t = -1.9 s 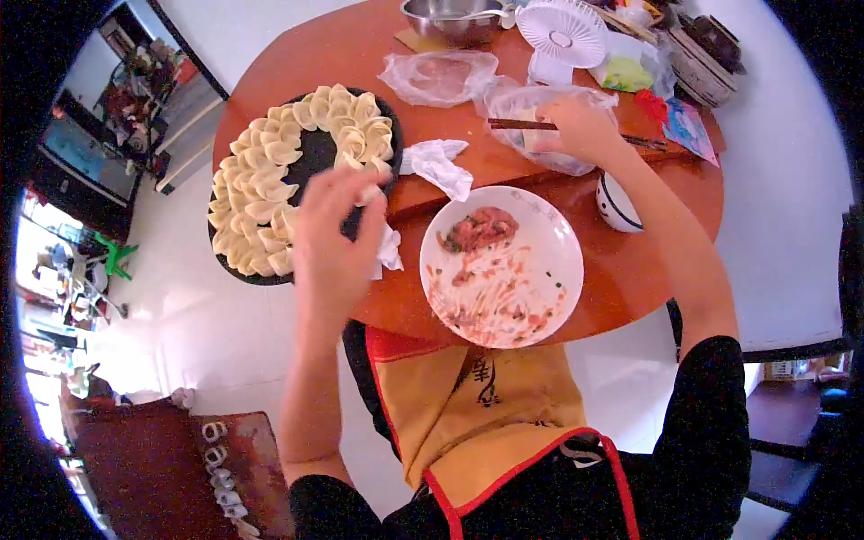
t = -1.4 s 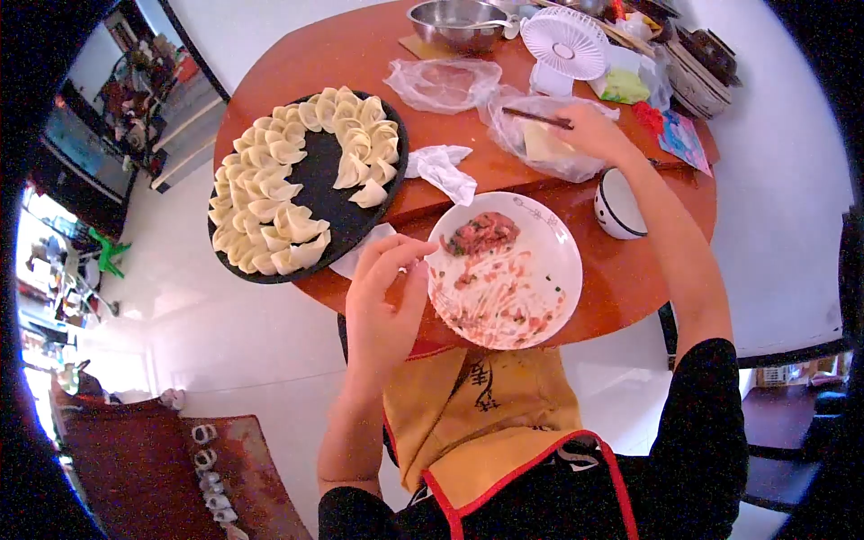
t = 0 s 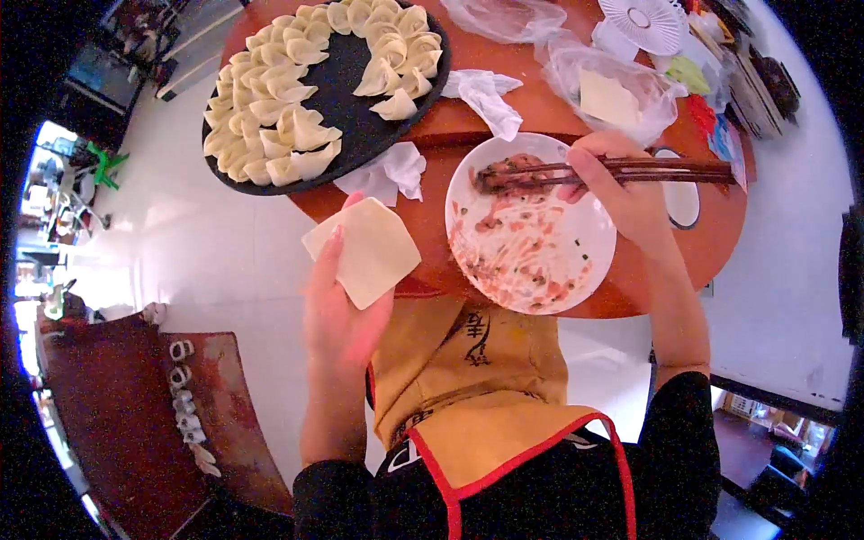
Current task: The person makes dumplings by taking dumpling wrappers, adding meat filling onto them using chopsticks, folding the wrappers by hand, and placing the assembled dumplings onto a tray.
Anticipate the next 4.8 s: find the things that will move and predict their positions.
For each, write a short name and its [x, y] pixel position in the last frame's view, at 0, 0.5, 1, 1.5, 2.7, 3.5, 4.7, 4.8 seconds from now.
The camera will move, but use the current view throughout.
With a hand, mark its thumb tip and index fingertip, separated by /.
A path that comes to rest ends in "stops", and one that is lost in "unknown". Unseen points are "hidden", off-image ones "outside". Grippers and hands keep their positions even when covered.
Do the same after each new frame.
dark wooden chopsticks: [610, 171] [591, 189] [584, 202] [505, 261] [610, 224] [728, 220] [606, 183] [620, 173]
square dumpling wrapper: [366, 251] [374, 251] [385, 249] [424, 223] [574, 223] [608, 201] [549, 110] [544, 117]
left hand: [336, 233]/[363, 203] [341, 238]/[364, 208] [350, 233]/[374, 207] [378, 202]/[419, 170] [593, 250]/[600, 229] [621, 202]/[632, 201] [566, 115]/[580, 85] [537, 119]/[542, 88]
right hand: [577, 154]/[569, 162] [583, 164]/[574, 177] [574, 181]/[565, 189] [544, 345]/[555, 305] [603, 226]/[589, 202] [704, 211]/[708, 208] [577, 195]/[588, 183] [597, 180]/[609, 169]

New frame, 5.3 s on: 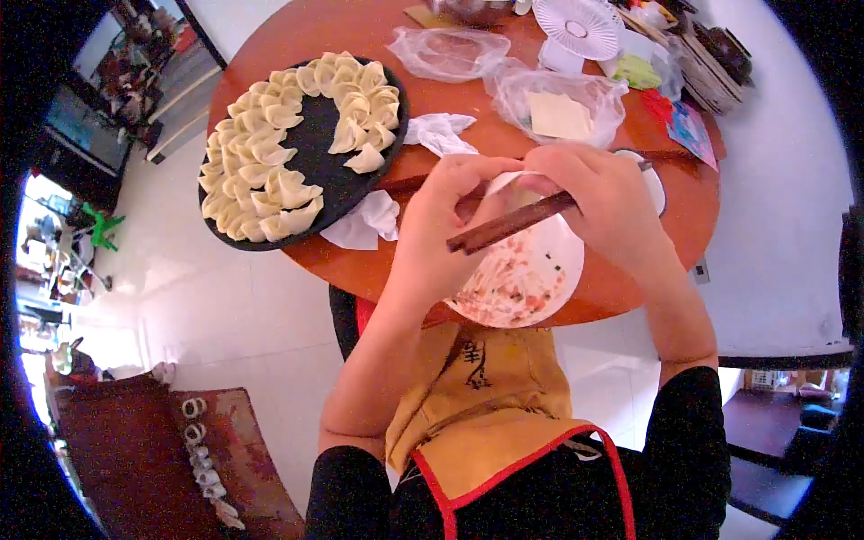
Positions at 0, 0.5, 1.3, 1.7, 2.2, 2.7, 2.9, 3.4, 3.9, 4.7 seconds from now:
dark wooden chopsticks: [551, 205] [536, 142] [555, 126] [551, 98] [571, 105] [569, 104] [568, 103] [568, 94] stops
square dumpling wrapper: [510, 185] [405, 121] [306, 96] stops
left hand: [504, 204]/[509, 173] [391, 129]/[384, 104] [302, 85]/[304, 80] [375, 132]/[381, 113] [429, 235]/[440, 217] [447, 232]/[459, 215] [451, 229]/[467, 214] [487, 190]/[496, 177] [546, 107]/[519, 81] [545, 109]/[523, 81]
right hand: [544, 185]/[536, 170] [518, 152]/[506, 119] [547, 137]/[535, 112] [544, 108]/[550, 95] [557, 115]/[568, 118] [552, 117]/[561, 113] [555, 122]/[560, 115] [554, 107]/[557, 102] [552, 102]/[557, 105] [555, 102]/[563, 109]

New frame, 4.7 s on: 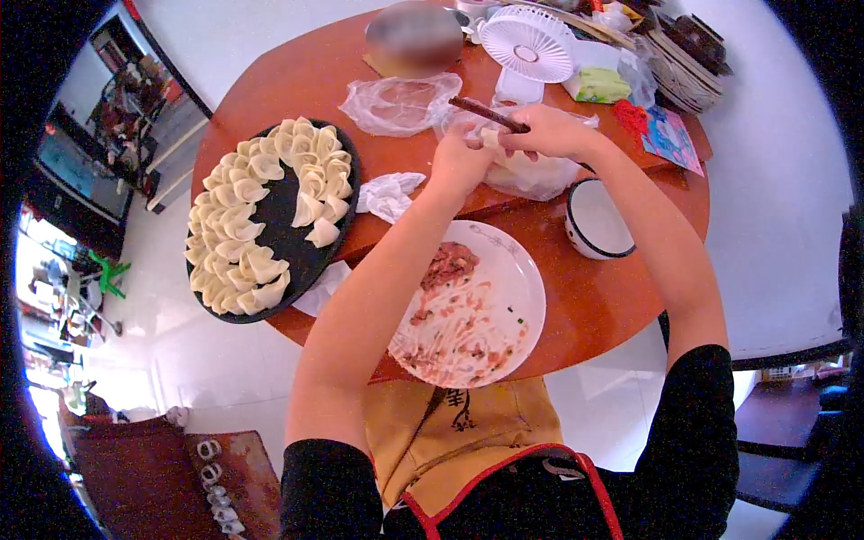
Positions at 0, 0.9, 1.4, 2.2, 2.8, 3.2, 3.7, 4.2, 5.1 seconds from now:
dark wooden chopsticks: [520, 127] [576, 68] [559, 62] [514, 277] [498, 269] [500, 314] [449, 373] [440, 415] [442, 311]
square dumpling wrapper: [495, 140] [550, 106] [511, 125] [326, 354] [323, 357] [355, 375] [345, 385] [323, 368] [427, 335]
left hand: [495, 153]/[473, 124] [489, 156]/[478, 126] [429, 114]/[478, 117] [292, 356]/[309, 326] [294, 356]/[313, 332] [325, 369]/[346, 342] [313, 379]/[335, 351] [288, 362]/[310, 332] [443, 337]/[455, 306]
right hand: [503, 145]/[515, 150] [562, 79]/[565, 90] [512, 74]/[520, 75] [483, 271]/[488, 270] [485, 244]/[486, 258] [491, 284]/[491, 308] [467, 352]/[471, 355] [483, 473]/[473, 427] [447, 324]/[422, 306]

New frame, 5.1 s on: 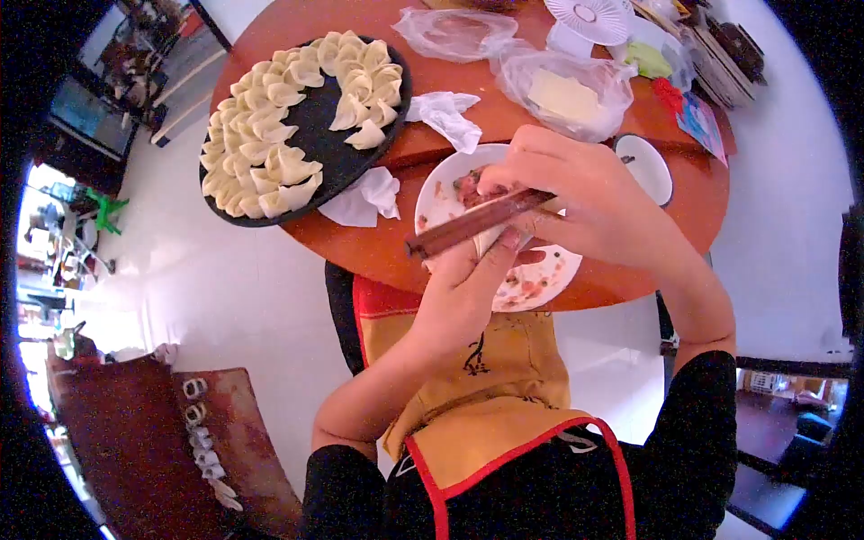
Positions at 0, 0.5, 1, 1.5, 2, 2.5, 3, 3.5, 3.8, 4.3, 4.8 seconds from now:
dark wooden chopsticks: [524, 202] [707, 198] [712, 198] [641, 136] [564, 154] [552, 164] [528, 88] [602, 70] [572, 82] [597, 33] [577, 63]
square dumpling wrapper: [497, 232] [562, 200] [568, 166] [534, 146] [486, 96] [506, 142] [427, 96] [323, 75] [328, 74] [319, 73] [319, 73]
square dumpling wrapper: hidden hidden hidden hidden hidden hidden hidden hidden [558, 97] [567, 69] [533, 130]
left hand: [512, 238]/[523, 210] [580, 198]/[597, 199] [589, 162]/[596, 154] [551, 145]/[566, 140] [476, 104]/[481, 80] [507, 169]/[514, 126] [414, 100]/[406, 79] [320, 69]/[327, 61] [323, 60]/[330, 49] [378, 117]/[385, 87] [406, 181]/[418, 157]
right hand: [523, 220]/[506, 192] [690, 184]/[691, 176] [700, 183]/[696, 174] [644, 155]/[646, 140] [538, 145]/[546, 133] [551, 145]/[539, 128] [516, 105]/[509, 75] [598, 83]/[592, 63] [560, 85]/[561, 73] [577, 40]/[583, 40] [558, 74]/[552, 60]

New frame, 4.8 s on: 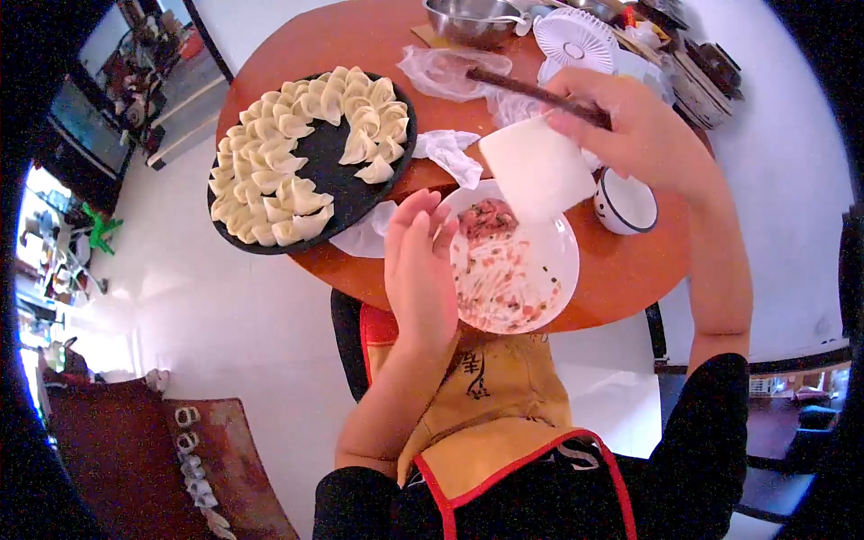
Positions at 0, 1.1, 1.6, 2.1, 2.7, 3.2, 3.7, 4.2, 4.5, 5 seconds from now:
dark wooden chopsticks: [574, 108] [549, 181] [552, 192] [561, 216] [564, 296] [573, 274] [622, 164] [693, 203] [654, 204] [581, 196]
square dumpling wrapper: [537, 167] [375, 281] [376, 280] [378, 279] [444, 235] [491, 250] [511, 248] [517, 222] [516, 212] [490, 196]
left hand: [421, 213]/[429, 192] [321, 279]/[357, 252] unknown
right hand: [559, 119]/[553, 106] [535, 158]/[536, 174] [550, 163]/[547, 182] [580, 181]/[573, 198] [582, 359]/[586, 310] [558, 264]/[541, 248] [626, 180]/[626, 163] [681, 202]/[679, 192] [653, 203]/[646, 186] [563, 216]/[565, 195]

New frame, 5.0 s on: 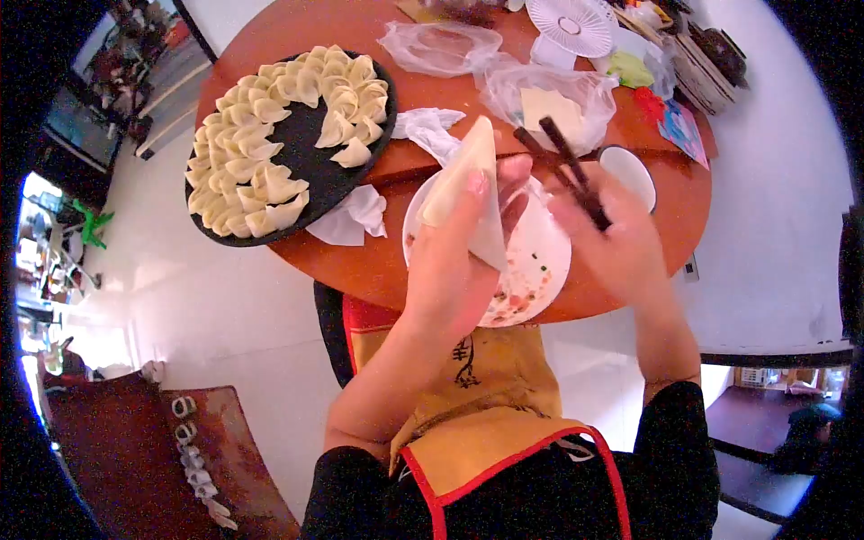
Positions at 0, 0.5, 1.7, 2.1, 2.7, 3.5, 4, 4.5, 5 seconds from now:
dark wooden chopsticks: [574, 182] [521, 233] [561, 126] [558, 94] [561, 102] [567, 66] [556, 74] [575, 63] [632, 26]
square dumpling wrapper: [468, 182] [468, 169] [270, 96] [289, 99] stops
square dumpling wrapper: hidden hidden hidden [547, 111] [541, 112] [549, 98] [541, 99] [552, 88] [625, 69]
left hand: [475, 176]/[490, 147] [462, 173]/[470, 154] [267, 85]/[264, 79] [285, 90]/[280, 88] [353, 137]/[359, 116] [473, 127]/[473, 106] [533, 90]/[518, 70] [538, 81]/[519, 58] [526, 80]/[510, 52]
right hand: [554, 204]/[556, 180] [513, 191]/[501, 170] [547, 131]/[544, 114] [549, 98]/[556, 88] [549, 112]/[556, 111] [550, 82]/[556, 87] [541, 85]/[544, 89] [556, 73]/[563, 74] [621, 36]/[622, 34]

